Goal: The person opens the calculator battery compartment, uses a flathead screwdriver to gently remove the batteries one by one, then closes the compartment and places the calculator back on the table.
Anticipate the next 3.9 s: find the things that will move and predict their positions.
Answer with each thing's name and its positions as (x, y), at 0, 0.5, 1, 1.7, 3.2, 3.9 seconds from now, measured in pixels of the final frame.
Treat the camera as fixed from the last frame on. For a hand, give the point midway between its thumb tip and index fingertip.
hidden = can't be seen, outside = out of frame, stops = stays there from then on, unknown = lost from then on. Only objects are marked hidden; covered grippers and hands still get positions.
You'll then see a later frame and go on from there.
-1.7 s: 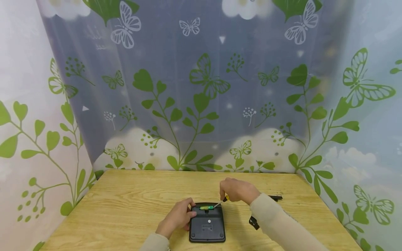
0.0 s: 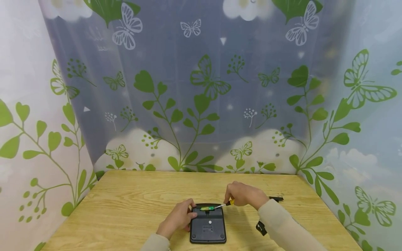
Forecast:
yellow-handled flathead screwdriver: (229, 203) (230, 205) (232, 204) (242, 198) (283, 199) (293, 201)
right hand: (229, 199) (229, 199) (232, 200) (242, 194) (273, 190) (285, 192)

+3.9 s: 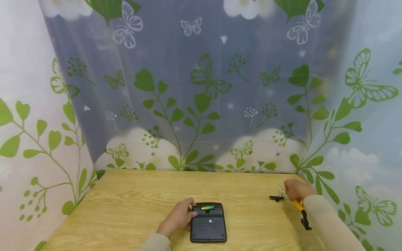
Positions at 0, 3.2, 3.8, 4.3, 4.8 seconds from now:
right hand: (285, 191) (284, 192) (285, 192) (286, 192) (277, 185)

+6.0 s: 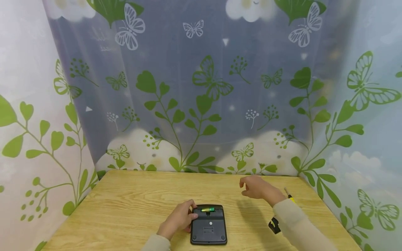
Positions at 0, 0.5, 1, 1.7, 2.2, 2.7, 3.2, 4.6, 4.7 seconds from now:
right hand: (238, 188) (224, 193) (216, 197) (207, 203) stops

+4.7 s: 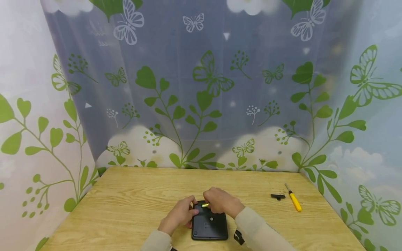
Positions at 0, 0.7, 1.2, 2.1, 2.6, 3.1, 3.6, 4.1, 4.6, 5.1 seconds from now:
green and yellow battery: (207, 205) (209, 202) (213, 201) (222, 202) (228, 201) (235, 200) (242, 201) (246, 202) (253, 203) (256, 206)
right hand: (209, 202) (210, 198) (212, 198) (221, 197) (227, 196) (234, 196) (240, 197) (244, 198) (251, 198) (253, 201)

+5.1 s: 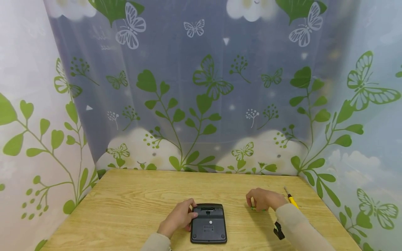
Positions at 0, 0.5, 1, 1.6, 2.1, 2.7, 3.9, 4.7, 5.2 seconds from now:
green and yellow battery: (256, 208) (260, 210) (264, 210) stops
right hand: (252, 204) (255, 205) (258, 205) (259, 206) (259, 206) (260, 207) (259, 198) (271, 194) (271, 195)

